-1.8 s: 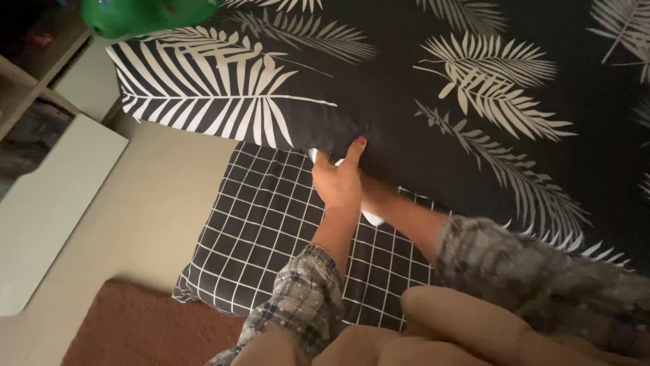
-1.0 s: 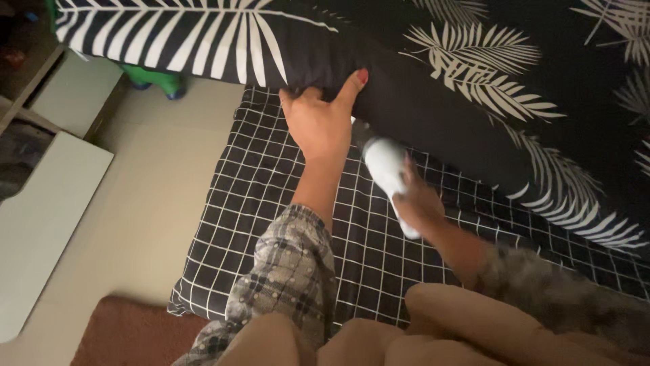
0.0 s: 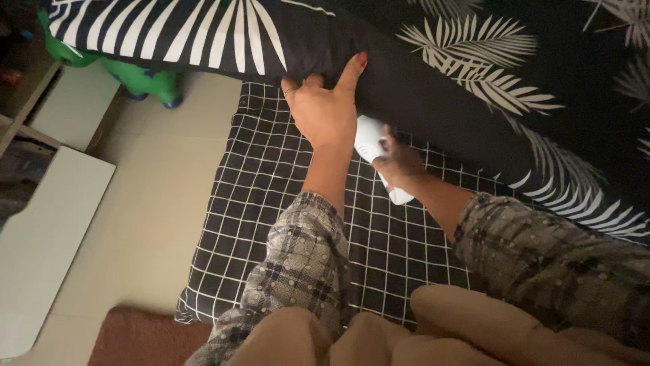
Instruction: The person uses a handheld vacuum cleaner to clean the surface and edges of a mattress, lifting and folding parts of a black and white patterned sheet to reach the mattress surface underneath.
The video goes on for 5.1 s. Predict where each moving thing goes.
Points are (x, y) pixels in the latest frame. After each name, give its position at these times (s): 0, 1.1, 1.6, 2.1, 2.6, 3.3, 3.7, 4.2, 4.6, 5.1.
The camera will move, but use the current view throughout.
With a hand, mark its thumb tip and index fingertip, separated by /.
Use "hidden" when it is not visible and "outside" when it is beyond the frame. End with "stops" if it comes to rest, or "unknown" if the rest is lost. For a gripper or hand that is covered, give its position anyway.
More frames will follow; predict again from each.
white handheld vacuum cleaner: (370, 138) (291, 189) (301, 177) (419, 166) (444, 155) (407, 200) (377, 169) (385, 196) (372, 161) (385, 190)
mattress with black leaf-print sheet: (427, 66) (431, 60) (436, 62) (443, 67) (461, 53) (466, 50) (460, 50) (458, 49) (458, 51) (466, 54)
left hand: (365, 60)/(326, 87) (364, 58)/(334, 90) (364, 62)/(331, 93) (364, 58)/(331, 80) (385, 19)/(343, 42) (387, 19)/(350, 38) (382, 25)/(347, 46) (380, 33)/(348, 68) (378, 39)/(348, 71) (389, 36)/(356, 69)
right hand: (375, 161)/(392, 124) (335, 226)/(331, 210) (355, 218)/(351, 181) (435, 192)/(450, 159) (451, 183)/(476, 149) (427, 250)/(441, 205) (409, 204)/(411, 166) (408, 220)/(416, 197) (394, 179)/(396, 198) (405, 220)/(402, 232)

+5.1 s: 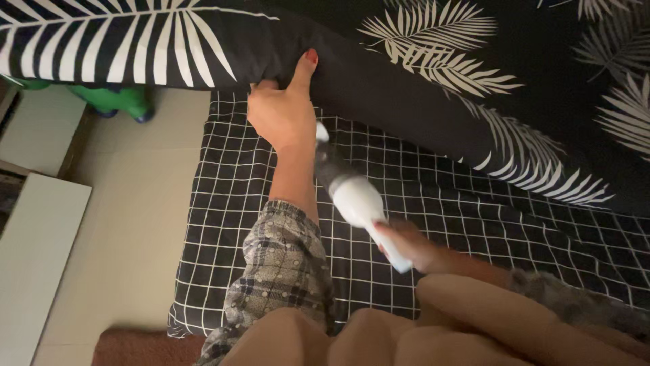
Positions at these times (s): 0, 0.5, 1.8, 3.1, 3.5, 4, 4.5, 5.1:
white handheld vacuum cleaner: (352, 196) (349, 196) (352, 194) (428, 192) (419, 182) (454, 171) (452, 181) (282, 153)
mattress with black leaf-print sheet: (396, 61) (385, 67) (383, 88) (403, 64) (399, 67) (404, 54) (403, 48) (389, 66)
left hand: (314, 53)/(292, 87) (300, 76)/(277, 100) (292, 131)/(309, 159) (283, 89)/(290, 81) (279, 110)/(298, 102) (277, 81)/(295, 75) (272, 63)/(287, 56) (289, 84)/(308, 77)
right hand: (375, 224)/(375, 236) (370, 222)/(372, 223) (363, 213)/(372, 217) (439, 221)/(455, 221) (422, 194)/(435, 198) (459, 181)/(479, 188) (456, 206)/(477, 215) (332, 199)/(347, 186)

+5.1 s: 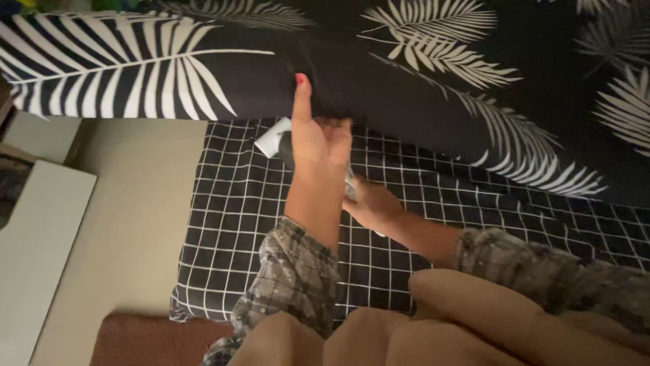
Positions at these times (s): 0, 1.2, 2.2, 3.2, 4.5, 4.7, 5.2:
white handheld vacuum cleaner: (288, 150) (265, 197) (556, 132) (496, 183) (410, 148) (382, 165) (363, 164)
mattress with black leaf-print sheet: (396, 66) (359, 85) (479, 61) (408, 62) (421, 89) stops
left hand: (300, 81)/(317, 76) (292, 113)/(314, 110) outside (258, 81)/(280, 99) (271, 127)/(279, 142) (274, 132)/(274, 142) (340, 129)/(318, 126)
right hand: (336, 196)/(351, 184) (293, 228)/(294, 214) (557, 147)/(572, 164) (515, 218)/(539, 218) (417, 170)/(430, 174) (396, 194)/(411, 185) (380, 196)/(395, 191)

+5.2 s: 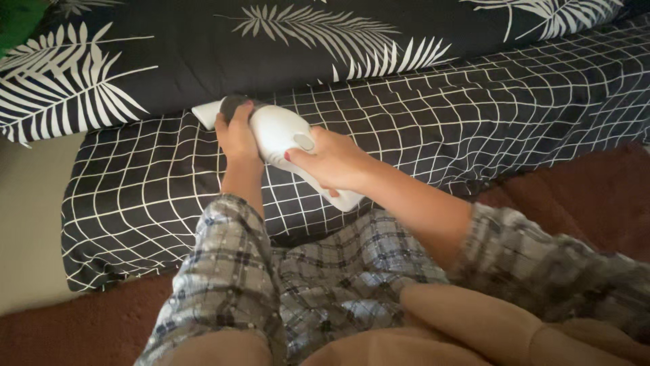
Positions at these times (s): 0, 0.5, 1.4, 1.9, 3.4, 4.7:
white handheld vacuum cleaner: (276, 132) (307, 144) (535, 119) (500, 107) (441, 92) (501, 119)
left hand: (247, 104)/(228, 108) (276, 116)/(242, 127) (542, 142)/(498, 117) (507, 128)/(478, 117) (449, 94)/(418, 96) (484, 103)/(474, 119)
right hand: (290, 153)/(309, 149) (327, 161)/(346, 165) (566, 140)/(584, 161) (504, 156)/(511, 158) (471, 134)/(497, 128) (503, 155)/(533, 122)

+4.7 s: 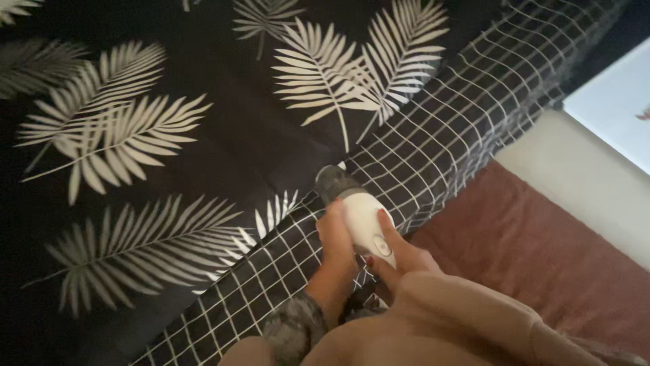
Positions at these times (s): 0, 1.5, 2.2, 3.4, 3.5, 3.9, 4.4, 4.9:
white handheld vacuum cleaner: (357, 211) (360, 133) (345, 213) (446, 91) (437, 96) (394, 158) (413, 102) (381, 185)
mattress with black leaf-print sheet: (193, 142) (195, 90) (203, 116) (185, 74) (187, 76) (161, 82) (187, 94) (190, 112)
left hand: (337, 200)/(339, 205) (174, 168)/(192, 162) (227, 197)/(234, 194) (225, 97)/(234, 91) (224, 100)/(233, 94) (192, 123)/(206, 113) (223, 129)/(232, 122) (238, 149)/(256, 149)
right hand: (371, 259)/(383, 211) (372, 147)/(384, 110) (384, 247)/(374, 199) (449, 117)/(474, 81) (438, 123)/(462, 86) (418, 199)/(424, 151) (417, 128)/(438, 85) (404, 228)/(407, 174)

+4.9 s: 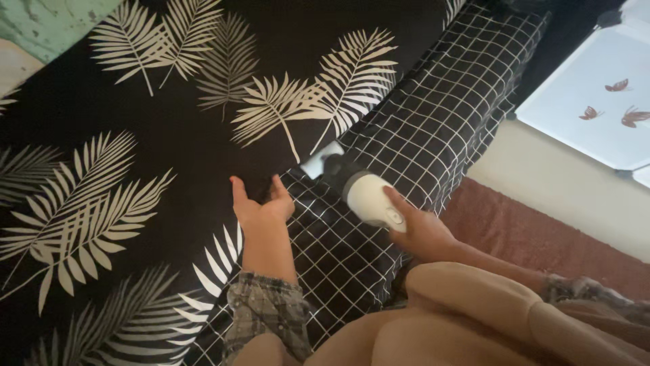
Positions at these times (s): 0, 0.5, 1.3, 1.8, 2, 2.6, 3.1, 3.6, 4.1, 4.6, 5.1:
white handheld vacuum cleaner: (368, 195) (344, 176) (339, 180) (399, 154) (436, 127) (432, 166) (417, 133) (367, 184) (332, 210) (328, 188) (370, 186)
left hand: (234, 176)/(250, 174) (245, 184)/(263, 185) (239, 195)/(257, 193) (238, 200)/(263, 202) (240, 198)/(262, 199) (243, 206)/(266, 205) (245, 203)/(268, 207) (248, 196)/(272, 199) (250, 189)/(271, 194) (246, 183)/(265, 184) (245, 190)/(264, 193)
right hand: (394, 232)/(391, 183) (368, 204)/(362, 159) (361, 207)/(352, 162) (417, 185)/(426, 143) (444, 159)/(462, 119) (442, 206)/(460, 165) (424, 162)/(442, 126) (395, 220)/(389, 173) (364, 238)/(346, 191) (355, 212)/(342, 170) (390, 218)/(394, 174)

